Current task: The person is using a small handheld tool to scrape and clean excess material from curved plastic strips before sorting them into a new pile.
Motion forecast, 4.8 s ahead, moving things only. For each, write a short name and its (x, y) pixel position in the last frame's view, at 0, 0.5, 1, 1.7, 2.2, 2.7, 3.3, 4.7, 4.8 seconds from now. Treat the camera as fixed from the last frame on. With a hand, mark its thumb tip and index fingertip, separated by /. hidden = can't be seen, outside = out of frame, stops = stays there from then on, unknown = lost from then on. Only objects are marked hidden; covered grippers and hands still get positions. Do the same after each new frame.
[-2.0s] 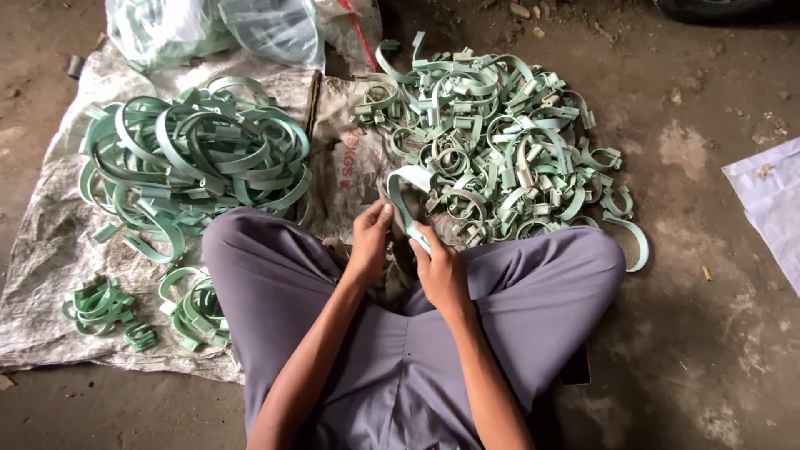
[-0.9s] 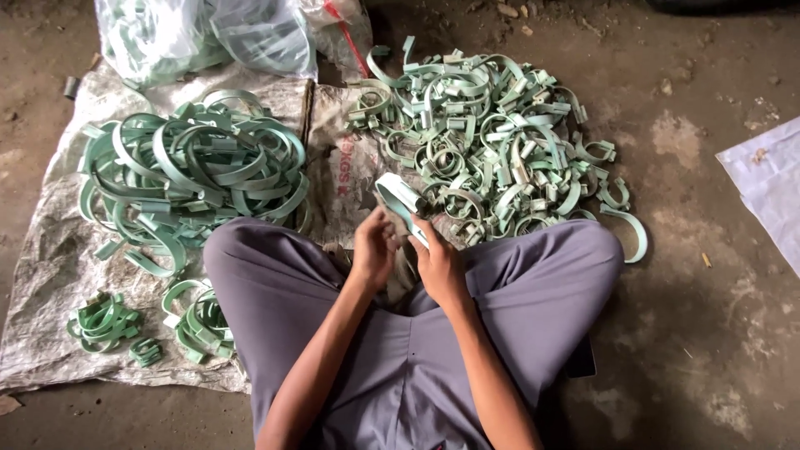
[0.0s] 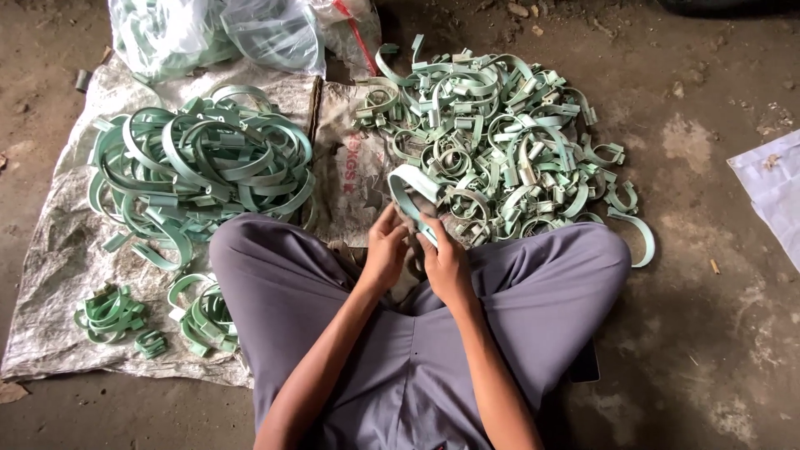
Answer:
curved mint-green plastic strip: (399, 196) (399, 197) (394, 210) (383, 222) (382, 253) (406, 250) (422, 261) (491, 256) (482, 254)
brown cleaning rag: (406, 265) (406, 262) (400, 265) (390, 271) (389, 278) (394, 270) (390, 265) (417, 270) (415, 271)
left hand: (411, 230)/(403, 195) (404, 220)/(403, 195) (368, 204)/(391, 193) (367, 201)/(366, 172) (375, 206)/(378, 173) (374, 213)/(382, 192) (372, 210)/(376, 188) (415, 272)/(426, 256) (409, 256)/(409, 255)
right hand: (419, 232)/(419, 216) (419, 236)/(418, 220) (417, 249)/(416, 239) (414, 255)/(407, 250) (403, 265)/(399, 252) (432, 235)/(444, 223) (464, 231)/(456, 251) (564, 225)/(546, 207) (553, 222)/(533, 205)

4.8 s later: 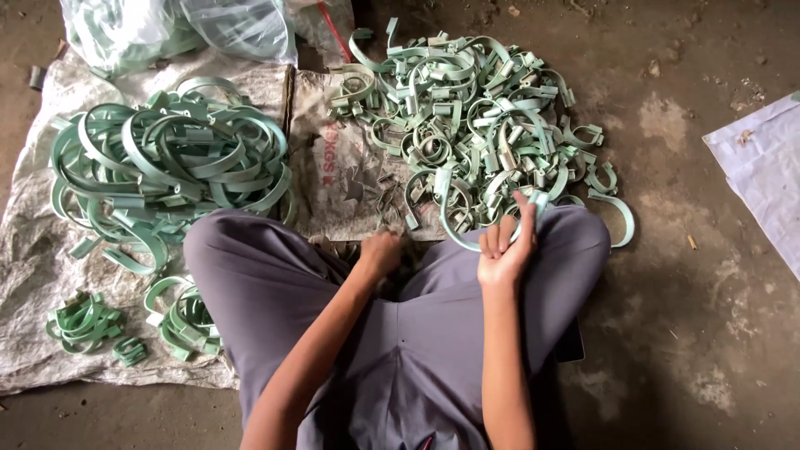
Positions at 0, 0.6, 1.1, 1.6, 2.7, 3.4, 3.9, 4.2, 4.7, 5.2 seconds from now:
curved mint-green plastic strip: (465, 244) (438, 247) (435, 237) (425, 247) (432, 253) (423, 257) stops
brown cleaning rag: (400, 262) (383, 239) (382, 235) (376, 240) (388, 248) stops
left hand: (393, 248)/(394, 247) (373, 191)/(381, 187) (378, 190)/(382, 185) (365, 187)/(372, 184) (383, 197)/(391, 184) (382, 199)/(393, 196) (385, 201)/(393, 196) (392, 204)/(380, 178) (393, 208)/(374, 171) (390, 208)/(375, 171)
right hand: (535, 208)/(514, 192) (496, 212)/(480, 208) (487, 216)/(473, 216) (489, 223)/(464, 218) (499, 212)/(475, 201) (479, 212)/(454, 201) (475, 209)/(456, 209) (473, 208)/(457, 216) (481, 204)/(461, 204) (478, 207)/(463, 221)

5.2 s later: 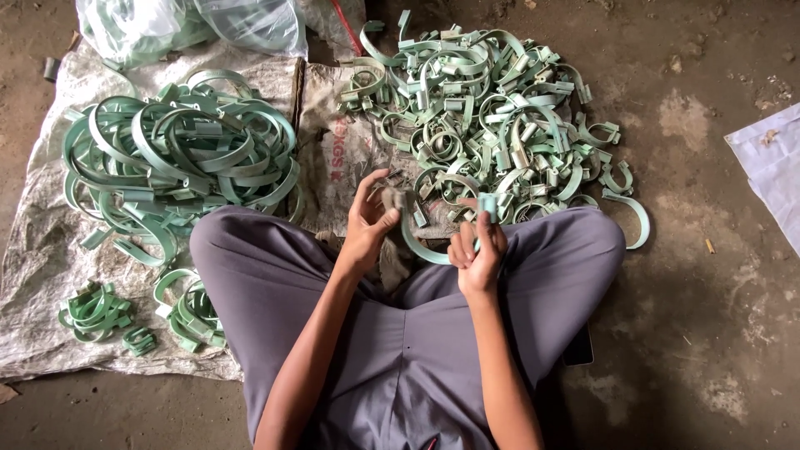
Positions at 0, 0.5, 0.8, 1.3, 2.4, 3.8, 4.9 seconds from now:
left hand: (398, 209)/(383, 171) (402, 204)/(408, 180) (406, 205)/(398, 163) (392, 205)/(398, 183) (385, 200)/(379, 169) (382, 195)/(389, 176) (391, 193)/(395, 173)
right hand: (489, 211)/(473, 225) (492, 213)/(466, 203) (498, 212)/(470, 201) (489, 213)/(461, 203) (481, 204)/(457, 193) (487, 206)/(464, 195) (484, 205)/(457, 199)

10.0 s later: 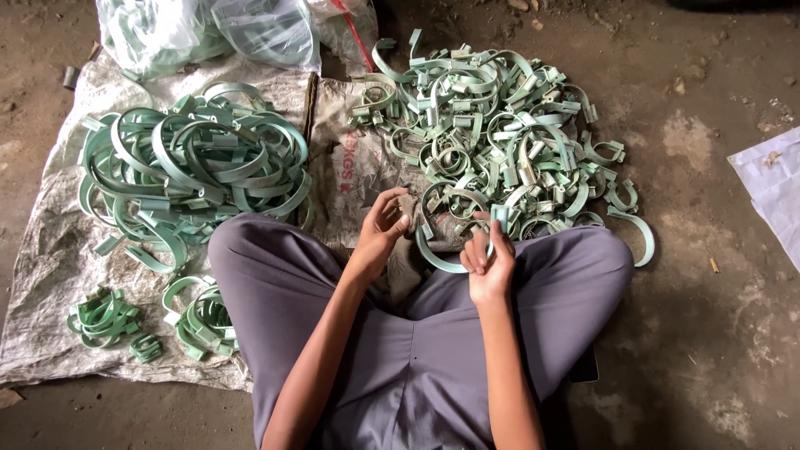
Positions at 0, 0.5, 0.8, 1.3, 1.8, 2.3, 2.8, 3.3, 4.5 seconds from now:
curved mint-green plastic strip: (441, 265) (448, 254) (435, 231) (319, 143) (156, 115) (185, 148) stops
brown cleaning rag: (402, 257) (392, 260) (385, 266) (384, 268) (381, 262) (366, 263) (411, 246) (445, 225) (429, 244)
left hand: (406, 213)/(402, 192) (385, 204)/(384, 196) (382, 204)/(378, 192) (351, 192)/(362, 182) (334, 183)/(341, 172) (337, 185)/(343, 169) (412, 221)/(416, 192) (425, 152)/(433, 138) (395, 154)/(385, 154)
right hand: (497, 223)/(477, 213) (490, 223)/(476, 240) (432, 239)/(444, 214) (276, 200)/(247, 190) (171, 149)/(126, 149) (251, 186)/(219, 158) (413, 227)/(412, 216) (484, 163)/(494, 174) (462, 180)/(467, 178)

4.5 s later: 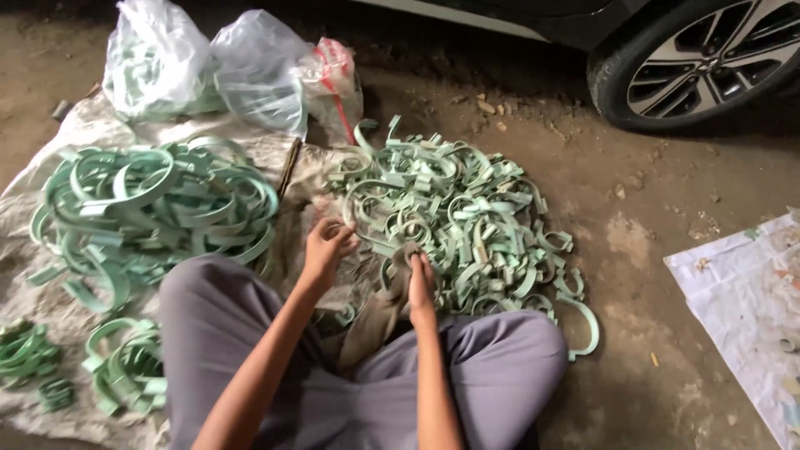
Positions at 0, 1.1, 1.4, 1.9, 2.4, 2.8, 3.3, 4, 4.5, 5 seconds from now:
brown cleaning rag: (379, 312) (364, 318) (365, 321) (365, 315) (367, 323) (371, 315) (368, 328) (367, 329) (364, 331) (368, 326)
curved mint-green plastic strip: (351, 204) (331, 214) (338, 215) (339, 218) (337, 217) (336, 219) (343, 222) (357, 226) (367, 264) (383, 273)
left hand: (353, 223)/(346, 221) (355, 240)/(345, 246) (358, 243)/(347, 249) (361, 245)/(349, 250) (360, 243)/(347, 248) (361, 245)/(349, 250) (364, 248)/(351, 252) (356, 249)/(345, 242) (379, 272)/(378, 256) (382, 282)/(383, 267)
right hand: (415, 255)/(422, 253) (404, 254)/(399, 244) (401, 257)/(401, 254) (388, 265)/(388, 260) (388, 264)/(386, 259) (396, 261)/(396, 259) (386, 264)/(385, 260) (394, 266)/(392, 261) (394, 263)/(393, 258) (412, 261)/(405, 259)

